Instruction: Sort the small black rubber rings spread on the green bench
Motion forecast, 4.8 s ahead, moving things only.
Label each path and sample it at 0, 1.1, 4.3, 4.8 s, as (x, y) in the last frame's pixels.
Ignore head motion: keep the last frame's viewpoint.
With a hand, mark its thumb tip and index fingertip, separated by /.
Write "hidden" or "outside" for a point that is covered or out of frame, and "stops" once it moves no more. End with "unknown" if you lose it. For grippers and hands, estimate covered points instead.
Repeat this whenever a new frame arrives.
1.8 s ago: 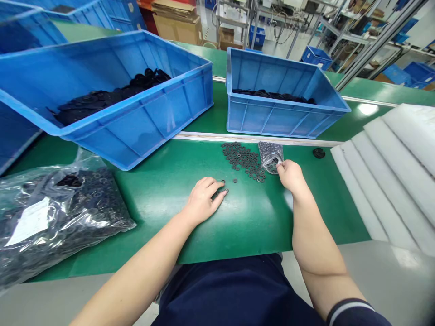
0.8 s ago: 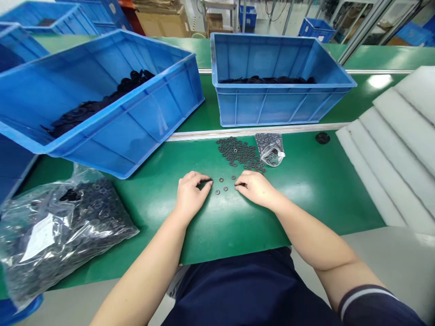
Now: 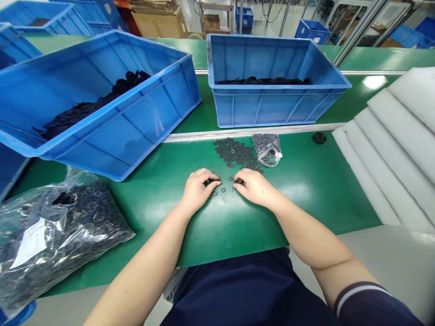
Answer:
left hand: (221, 181)/(220, 180) (236, 190)/(223, 162) unknown
right hand: (235, 186)/(233, 182) (247, 172)/(244, 174) unknown

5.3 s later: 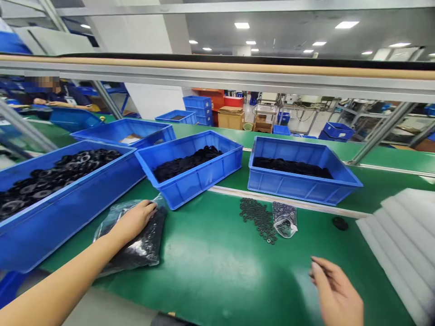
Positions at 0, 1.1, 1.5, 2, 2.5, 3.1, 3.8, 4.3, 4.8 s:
handful of small black rubber rings: hidden (145, 206) (196, 214) (230, 229) (226, 226) (227, 225) (226, 226) (224, 223) (223, 221)
left hand: (156, 212)/(156, 212) (149, 190)/(146, 194) (202, 210)/(203, 207) (233, 237)/(238, 227) (224, 225)/(226, 210) (231, 241)/(230, 212) (236, 247)/(237, 218) (234, 244)/(234, 244) (239, 252)/(236, 250)
right hand: (304, 263)/(301, 257) (224, 235)/(234, 215) (224, 241)/(230, 219) (227, 248)/(235, 224) (218, 241)/(226, 218) (226, 251)/(230, 228) (240, 247)/(239, 244) (241, 243)/(240, 241) (252, 239)/(251, 238)

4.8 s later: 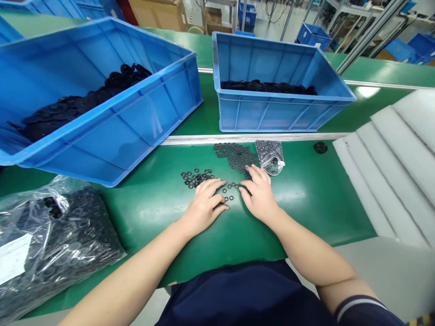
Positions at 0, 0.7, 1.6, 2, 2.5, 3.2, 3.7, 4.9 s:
handful of small black rubber rings: (198, 179) (198, 179) (201, 183) (205, 181) (207, 184) (201, 178) stops
left hand: (229, 205)/(224, 203) (226, 197)/(224, 199) (221, 197)/(217, 193) (210, 187)/(209, 183) (205, 184)/(204, 181) (216, 201)/(220, 203) (229, 216)/(228, 209) (227, 211)/(225, 210)
right hand: (241, 188)/(238, 186) (242, 194)/(241, 196) (264, 160)/(270, 149) (267, 159)/(270, 155) (269, 161)/(270, 160) (255, 192)/(253, 191) (240, 212)/(234, 205) (246, 205)/(244, 206)

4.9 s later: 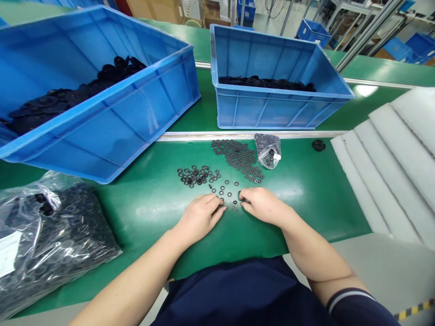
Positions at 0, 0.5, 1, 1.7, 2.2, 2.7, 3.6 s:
left hand: (224, 208)/(222, 207) (221, 208)/(223, 208) (219, 202)/(221, 201) (220, 201)/(221, 203) (228, 210)/(230, 206) (230, 211)/(228, 213) (220, 214)/(221, 217)
right hand: (244, 202)/(242, 203) (247, 195)/(247, 199) (247, 197)/(247, 199) (246, 196)/(246, 196) (240, 193)/(240, 195) (236, 203)/(235, 205) (230, 202)/(229, 197)

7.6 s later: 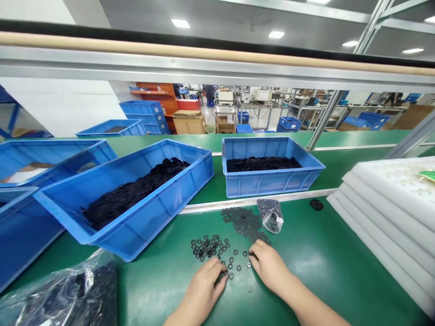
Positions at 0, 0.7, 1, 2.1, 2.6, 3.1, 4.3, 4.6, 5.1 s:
left hand: (224, 273)/(226, 275) (223, 271)/(226, 275) (225, 279)/(227, 273) (256, 300)/(253, 263) (253, 295)/(249, 256) (232, 281)/(234, 273) (236, 282)/(237, 283) (224, 265)/(225, 261) (218, 256)/(216, 262)
right hand: (253, 256)/(249, 258) (247, 253)/(243, 257) (247, 259)/(245, 263) (273, 224)/(273, 224) (272, 226)/(271, 223) (272, 227)/(271, 228) (246, 251)/(245, 251) (237, 253)/(235, 253) (237, 257)/(237, 258)

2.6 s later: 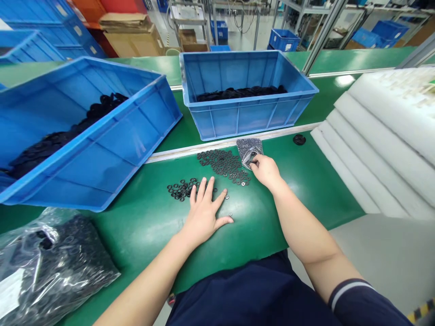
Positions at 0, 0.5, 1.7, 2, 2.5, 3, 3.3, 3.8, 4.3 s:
left hand: (232, 218)/(227, 191) (210, 212)/(212, 206) (214, 212)/(216, 212) (201, 202)/(203, 198) (196, 195)/(195, 200) (222, 218)/(224, 217) (200, 200)/(201, 202) (200, 194)/(200, 197) (202, 194)/(195, 199)
right hand: (251, 164)/(250, 162) (251, 165)/(251, 166) (225, 188)/(224, 188) (216, 190)/(214, 190) (216, 194)/(217, 194) (247, 166)/(245, 165) (252, 164)/(250, 164) (254, 169)/(251, 168) (255, 165)/(254, 166)

